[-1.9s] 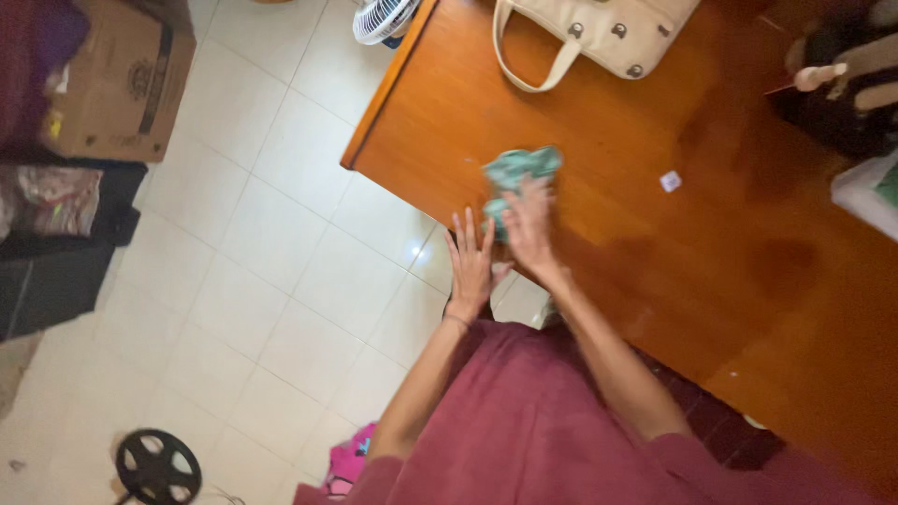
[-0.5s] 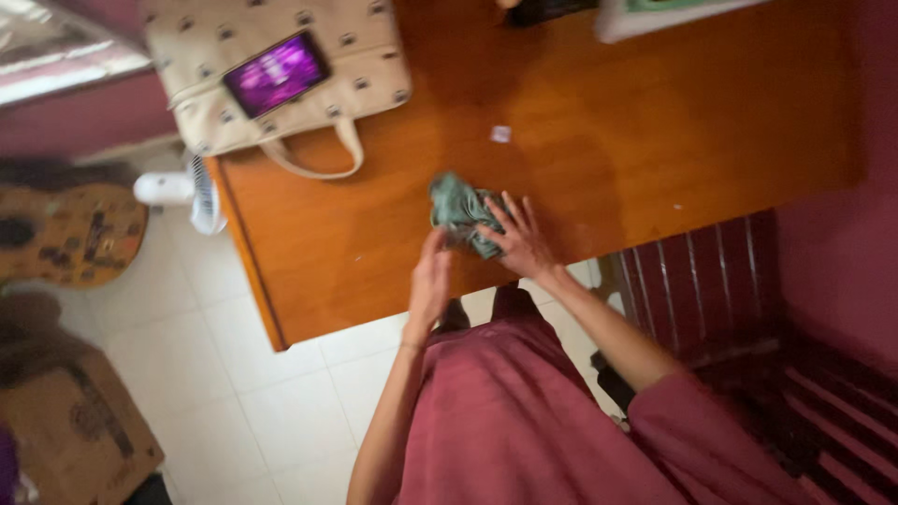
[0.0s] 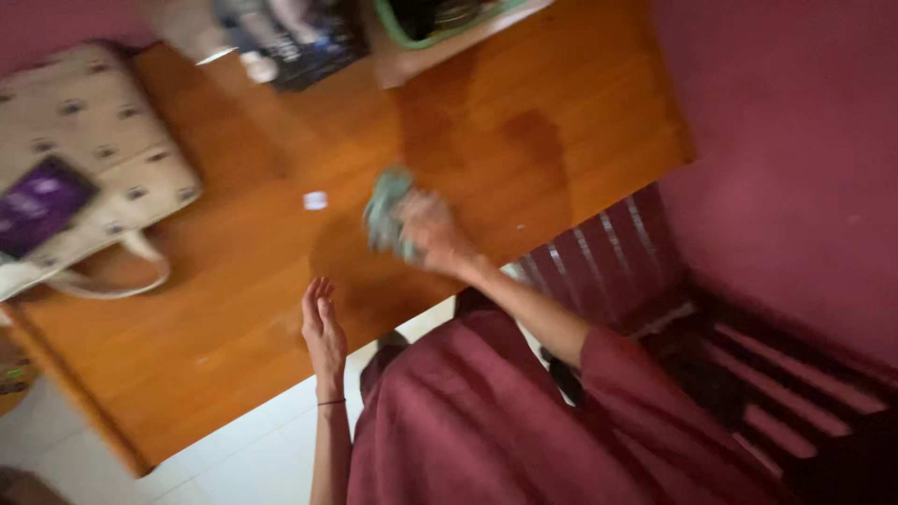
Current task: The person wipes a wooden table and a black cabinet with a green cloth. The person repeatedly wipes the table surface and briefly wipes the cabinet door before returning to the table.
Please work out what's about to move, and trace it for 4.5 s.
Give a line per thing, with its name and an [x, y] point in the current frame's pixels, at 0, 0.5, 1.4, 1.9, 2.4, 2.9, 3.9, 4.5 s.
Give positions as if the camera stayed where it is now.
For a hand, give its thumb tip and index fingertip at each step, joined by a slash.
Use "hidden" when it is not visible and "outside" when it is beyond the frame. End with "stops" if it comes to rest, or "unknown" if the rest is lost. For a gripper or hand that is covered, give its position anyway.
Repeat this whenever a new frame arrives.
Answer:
green cloth: [391, 215] [652, 90] [198, 228] [97, 444] [216, 330] [356, 270] [403, 187] [174, 448]
left hand: [322, 298]/[318, 280] [438, 262]/[433, 249] [296, 407]/[262, 411] [150, 429]/[79, 442] [224, 362]/[214, 346] [320, 311]/[323, 291] [358, 354]/[357, 343] outside/[242, 494]
right hand: [413, 243]/[412, 220] [594, 120]/[611, 100] [213, 276]/[203, 260] [191, 369]/[183, 351] [361, 281]/[358, 264] [372, 316]/[352, 282] [411, 215]/[407, 192] [207, 436]/[180, 435]

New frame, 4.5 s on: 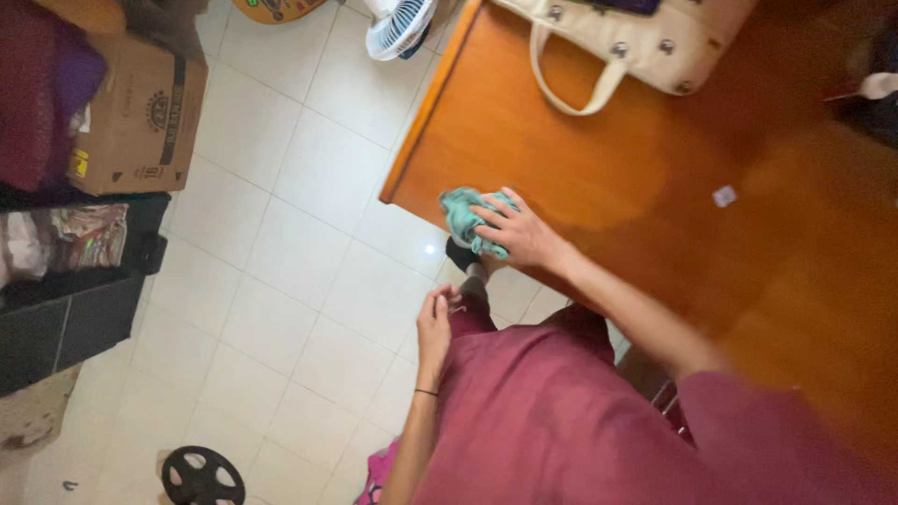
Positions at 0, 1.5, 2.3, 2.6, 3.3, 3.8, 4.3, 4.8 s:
green cloth: [474, 219] [895, 357] outside [803, 190] [546, 140] [490, 133] [666, 206] outside
left hand: [441, 300]/[451, 292] [659, 312]/[665, 305] [681, 368]/[681, 356] [603, 367]/[606, 356] [494, 253]/[475, 217] [519, 167]/[503, 139] [670, 234]/[671, 203] [718, 319]/[708, 294]
right hand: [497, 238]/[491, 218] [832, 344]/[876, 361] [859, 280]/outside [741, 208]/[778, 184] [527, 173]/[547, 147] [685, 284]/[696, 267] [693, 325]/[743, 310] outside

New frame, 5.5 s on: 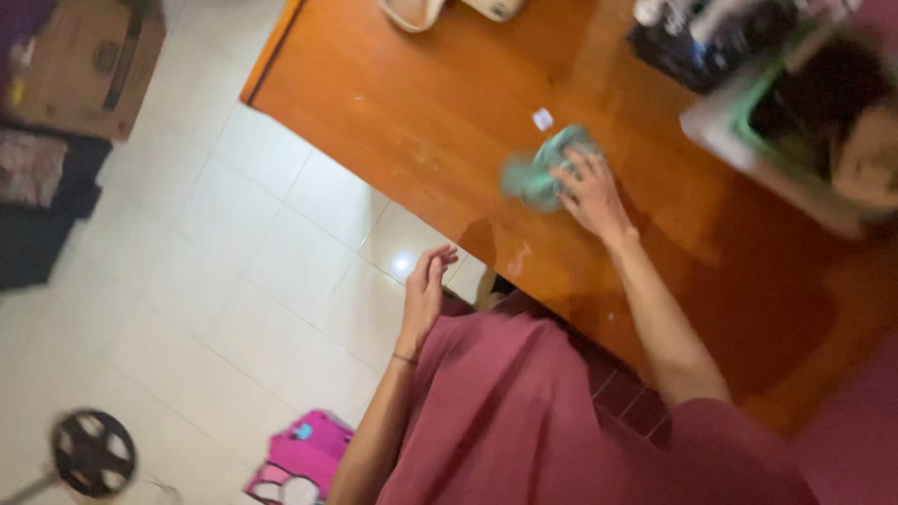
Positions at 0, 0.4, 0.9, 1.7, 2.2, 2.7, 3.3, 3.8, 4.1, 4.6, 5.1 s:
green cloth: [549, 168] [434, 142] [376, 25] [469, 170] [507, 138] [770, 442] [677, 204] [381, 91] [346, 4] [522, 217] [580, 332]
left hand: [436, 256]/[447, 246] [363, 285]/[370, 276] [302, 141]/[280, 100] [440, 191]/[465, 181] [481, 178]/[507, 158] [596, 351]/[621, 318] [424, 282]/[421, 256] [299, 203]/[301, 185] [225, 132]/[230, 113] [379, 149]/[397, 150] [549, 325]/[559, 327]
right hand: [579, 175]/[582, 157] [447, 153]/[447, 135] [353, 60]/[365, 44] [528, 299]/[540, 293] [573, 316]/[591, 313] [726, 423]/[758, 435] [630, 200]/[650, 189] [374, 123]/[379, 100] [321, 33]/[322, 14] [479, 196]/[490, 193] [563, 339]/[577, 337]

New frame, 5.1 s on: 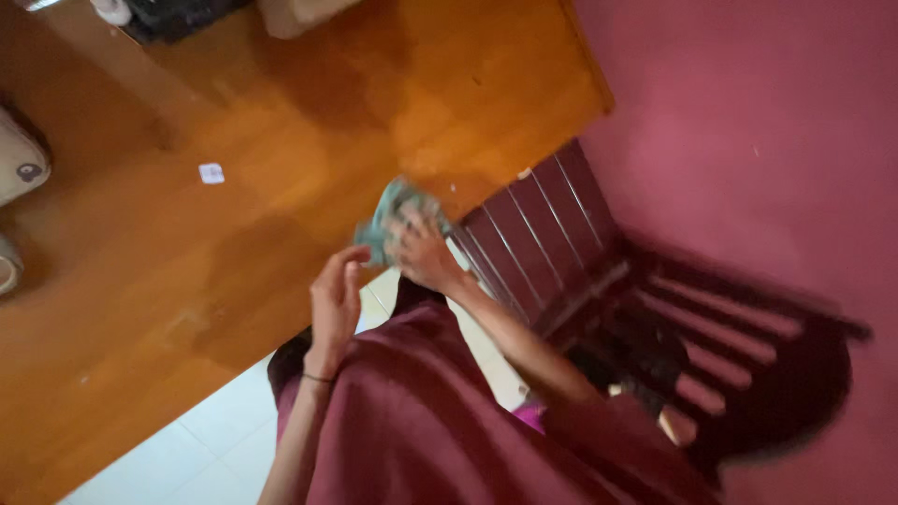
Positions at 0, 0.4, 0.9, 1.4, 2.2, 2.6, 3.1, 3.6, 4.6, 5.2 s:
green cloth: [400, 222] [487, 109] [242, 227] [83, 462] [255, 293] [235, 227] [576, 103] [270, 226] [194, 308] [452, 211]
left hand: [352, 257]/[362, 247] [378, 237]/[377, 227] [295, 373]/[287, 363] [166, 490]/[131, 500] [251, 327]/[244, 300] [280, 244]/[238, 230] [335, 233]/[312, 215] [309, 428]/[293, 416] [95, 449]/[106, 419] [366, 287]/[378, 277]
right hand: [404, 240]/[404, 227] [471, 137]/[473, 122] [262, 237]/[243, 230] [110, 456]/[81, 473] [303, 260]/[301, 242] [420, 266]/[422, 243] [519, 121]/[524, 93] [291, 247]/[276, 239] [211, 335]/[202, 323] [449, 235]/[455, 225]

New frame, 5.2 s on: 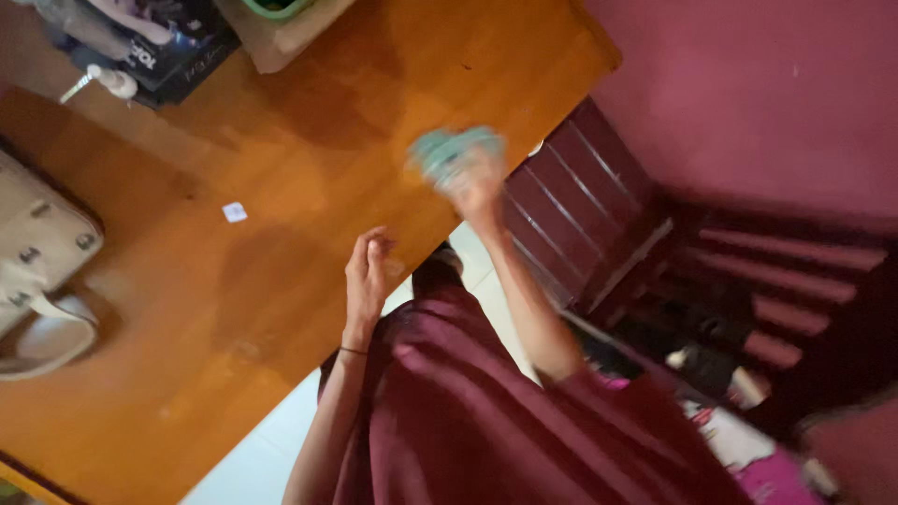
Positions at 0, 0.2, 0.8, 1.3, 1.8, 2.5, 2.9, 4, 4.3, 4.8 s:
green cloth: [455, 156] [480, 137] [307, 212] [172, 421] [219, 388] [439, 207] [429, 103] [144, 470] [235, 317] [317, 251]
left hand: [374, 244]/[386, 234] [426, 205]/[433, 196] [362, 336]/[357, 322] outside [170, 459]/[181, 438] [441, 243]/[449, 240] [402, 242]/[407, 232] [187, 434]/[126, 464] [289, 325]/[249, 310] [367, 253]/[334, 237]
right hand: [457, 182]/[461, 171] [490, 154]/[490, 137] [336, 229]/[317, 221] [196, 457]/[175, 459] [236, 405]/[215, 403] [456, 219]/[450, 202] [446, 100]/[444, 73] [198, 399]/[182, 385] [370, 256]/[364, 240] [452, 254]/[455, 225]

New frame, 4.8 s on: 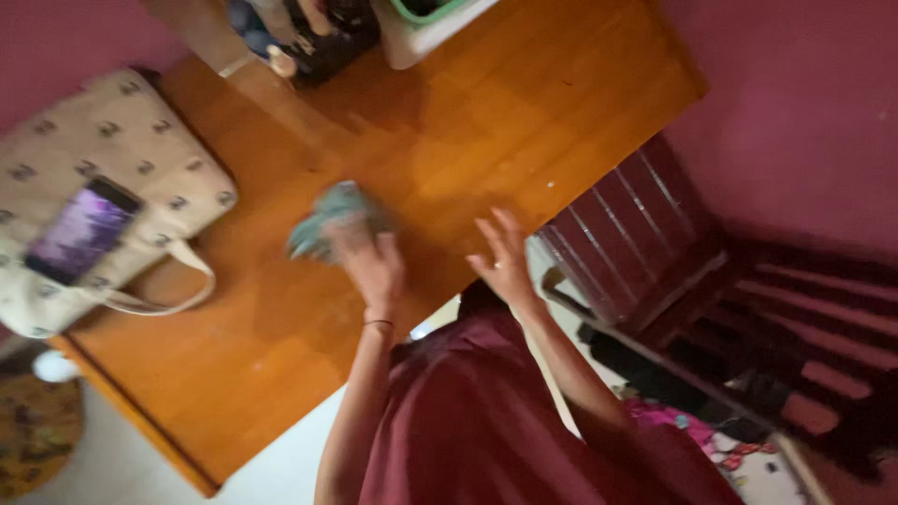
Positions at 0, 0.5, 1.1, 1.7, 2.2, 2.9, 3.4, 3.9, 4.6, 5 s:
green cloth: [337, 223] [600, 122] [248, 298] [158, 406] [132, 404] [210, 425] [156, 476] [182, 356] [226, 338] [213, 358]
left hand: [389, 235]/[358, 212] [395, 275]/[380, 262] [303, 385]/[275, 391] [213, 381]/[169, 373] [185, 389]/[142, 378] [247, 386]/[202, 404] [180, 431]/[141, 460] outside/[87, 495] outside outside
right hand: [476, 254]/[485, 223] [530, 144]/[529, 134] [260, 303]/[249, 299] [203, 277]/[189, 246] [280, 285]/[267, 261] [245, 264]/[221, 229] [261, 305]/[226, 279] [182, 384]/[160, 370] [213, 359]/[205, 333] [206, 387]/[187, 369]

